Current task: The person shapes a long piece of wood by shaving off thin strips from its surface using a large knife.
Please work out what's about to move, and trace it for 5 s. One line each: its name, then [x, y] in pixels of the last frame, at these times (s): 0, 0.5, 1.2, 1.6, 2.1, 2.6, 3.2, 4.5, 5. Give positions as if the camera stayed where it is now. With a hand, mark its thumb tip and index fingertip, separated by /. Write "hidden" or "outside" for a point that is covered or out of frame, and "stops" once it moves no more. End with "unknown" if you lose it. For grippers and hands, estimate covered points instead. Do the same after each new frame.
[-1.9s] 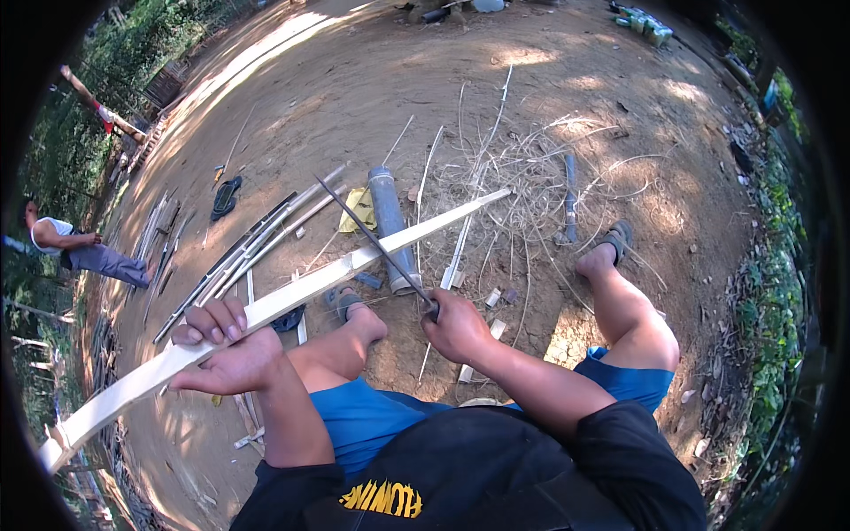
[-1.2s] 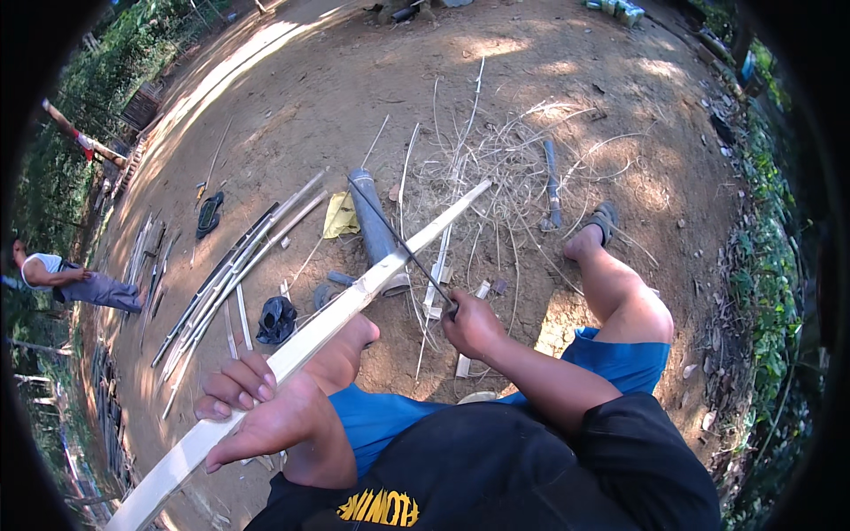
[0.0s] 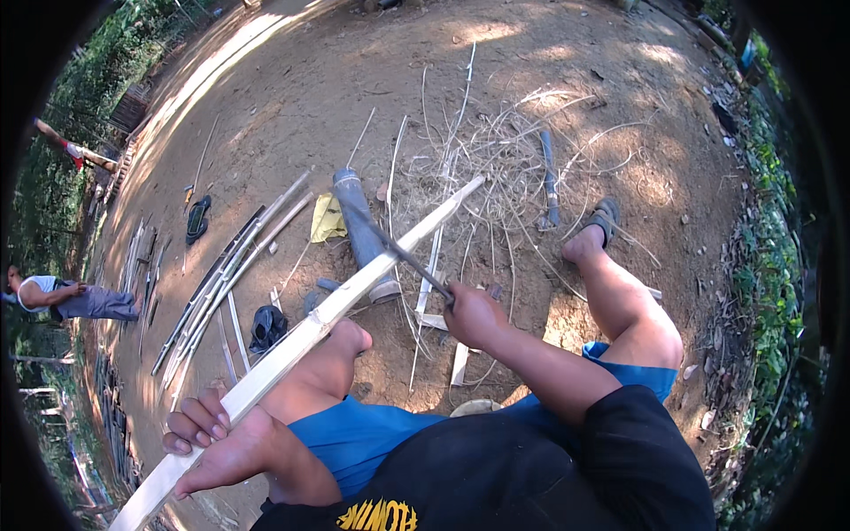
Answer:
long bamboo slat: [319, 323] [310, 309] [300, 304] [302, 293] [299, 291] [301, 285] [305, 280] [311, 277] [301, 270]
large dark machete: [405, 256] [342, 279] [352, 284] [401, 235] [438, 215] [397, 235] [468, 205] [508, 203] [392, 228]
left hand: [172, 498]/[183, 439] [157, 482]/[170, 424] [144, 462]/[158, 407] [130, 442]/[149, 389] [121, 422]/[142, 377] [111, 408]/[134, 367] [108, 375]/[134, 349] [126, 374]/[148, 346] [116, 387]/[139, 350]
right hand: [457, 302]/[457, 295] [425, 321]/[422, 312] [439, 296]/[436, 290] [454, 267]/[449, 259] [469, 249]/[465, 248] [463, 256]/[462, 251] [501, 240]/[499, 236] [521, 241]/[525, 242] [447, 262]/[447, 257]

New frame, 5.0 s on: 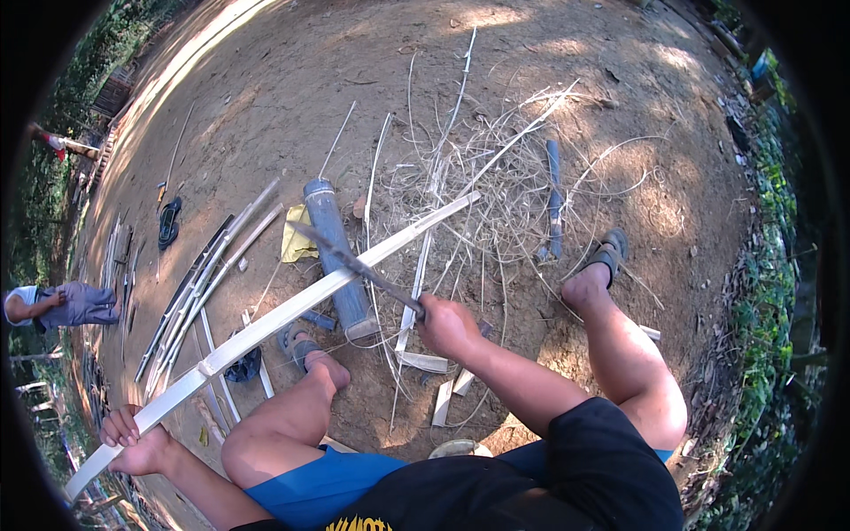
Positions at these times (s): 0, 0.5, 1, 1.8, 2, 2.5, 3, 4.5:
long bamboo slat: [266, 325] [264, 332] [272, 324] [236, 384] [242, 403] [250, 390] [261, 346] [285, 312]
large dark machete: [368, 272] [411, 250] [495, 232] [281, 339] [321, 317] [422, 264] [386, 255] [473, 221]
left hand: [106, 471]/[116, 442] [108, 484]/[117, 453] [103, 466]/[114, 437] [124, 506]/[134, 483] outside/[147, 503] outside/[143, 505] [108, 503]/[119, 478] [92, 432]/[107, 439]
right hand: [430, 315]/[431, 307] [447, 287]/[447, 281] [498, 274]/[505, 268] [366, 383]/[371, 367] [388, 378]/[391, 362] [452, 326]/[453, 318] [451, 296]/[451, 287] [506, 265]/[510, 260]

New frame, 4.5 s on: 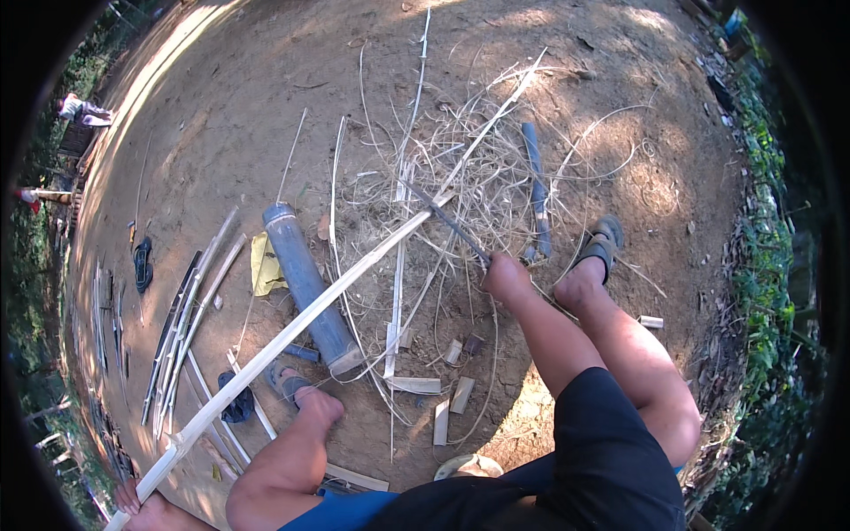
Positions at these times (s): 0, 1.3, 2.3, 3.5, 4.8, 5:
long bamboo slat: [270, 350] [235, 500] [238, 420] [260, 354] [239, 385] [246, 394]
large dark machete: [456, 227] [267, 415] [417, 269] [397, 250] [349, 281] [345, 283]
left hand: [111, 500]/[126, 505] outside outside outside/[127, 519] outside/[134, 530] outside
right hand: [496, 273]/[500, 266] [372, 447]/[367, 428] [456, 325]/[454, 316] [457, 284]/[453, 279] [415, 327]/[415, 314] [422, 323]/[420, 315]

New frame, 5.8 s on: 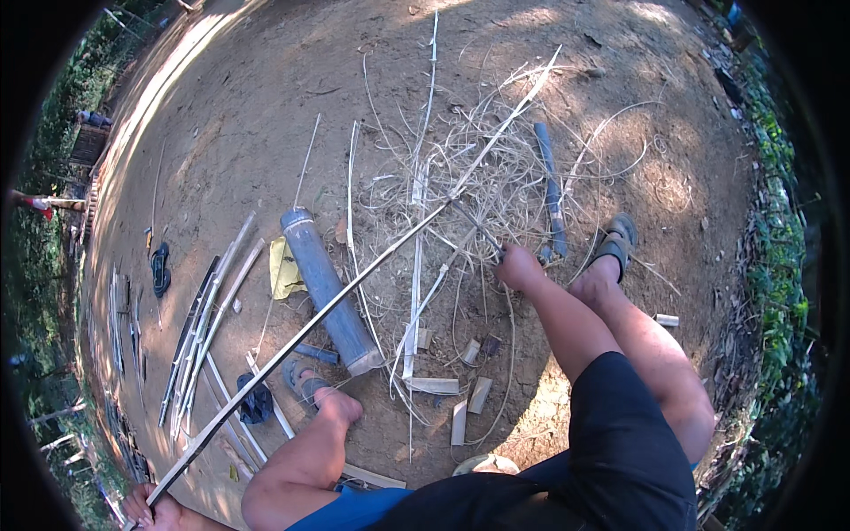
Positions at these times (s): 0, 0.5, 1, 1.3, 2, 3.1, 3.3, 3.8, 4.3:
long bamboo slat: [279, 357] [238, 393] [216, 480] outside outside hidden hidden hidden hidden
large dark machete: [479, 227] [501, 249] [412, 304] [423, 292] [477, 392] hidden hidden hidden hidden
left hand: [129, 529]/[134, 513] [149, 518]/[146, 494] outside/[165, 525] outside unknown
right hand: [509, 262]/[511, 255] [482, 293]/[484, 299] [429, 372]/[438, 363] [414, 375]/[431, 358] [381, 440]/[389, 427] unknown

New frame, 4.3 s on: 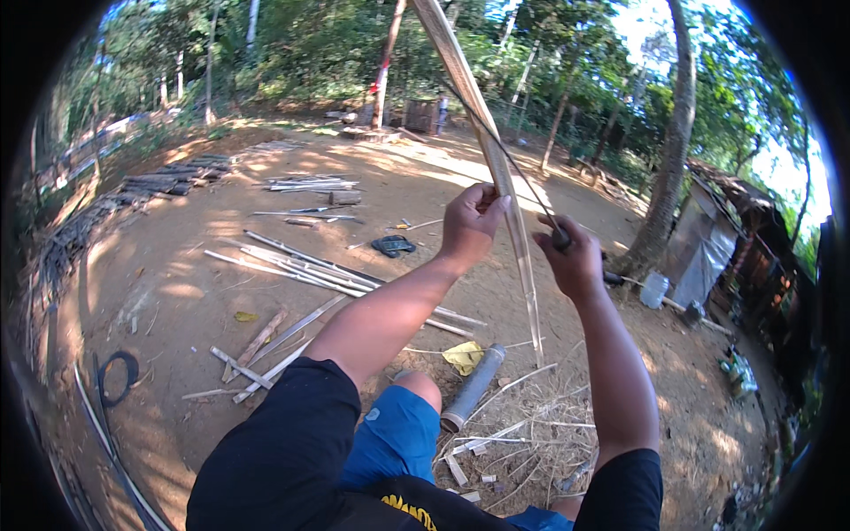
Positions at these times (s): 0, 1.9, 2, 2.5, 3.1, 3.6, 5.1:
long bamboo slat: [494, 157] [412, 344] [422, 343] [478, 370] [488, 387] [484, 385] [462, 362]
large dark machete: [511, 162] [519, 412] [523, 411] [483, 371] [529, 401] [489, 393] [516, 391]
left hand: [502, 202]/[499, 201] [254, 283]/[296, 291] [268, 287]/[313, 296] [355, 347]/[402, 351] [364, 377]/[398, 375] [352, 372]/[387, 373] [263, 270]/[321, 290]
right hand: [539, 242]/[547, 230] [488, 463]/[494, 462] [490, 461]/[497, 461] [477, 438]/[486, 435] [519, 444]/[525, 442] [492, 456]/[499, 453] [518, 439]/[520, 436]

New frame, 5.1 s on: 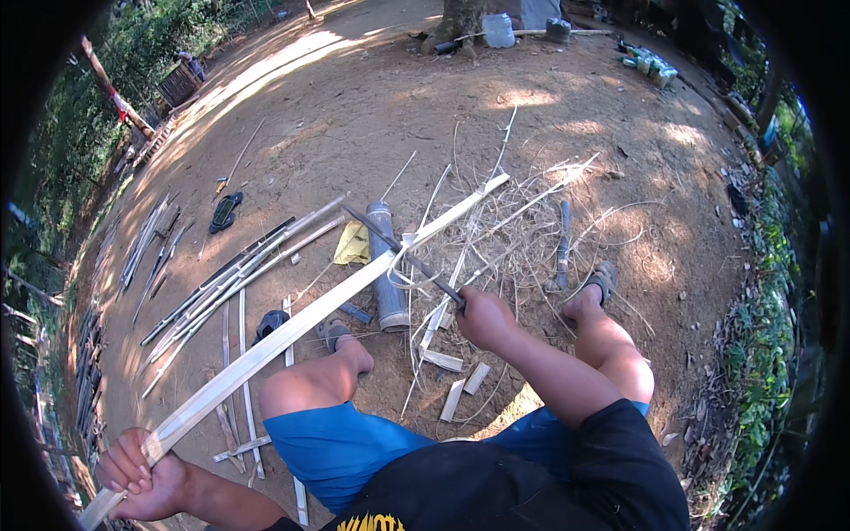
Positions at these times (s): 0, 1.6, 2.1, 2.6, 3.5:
long bamboo slat: [303, 323] hidden hidden [272, 271] hidden
large dark machete: [413, 260] [384, 238] [466, 206] [460, 205] [352, 260]
right hand: [463, 311]/[464, 303] [447, 258]/[442, 257] [494, 240]/[490, 238] [484, 241]/[482, 238] [413, 307]/[414, 299]

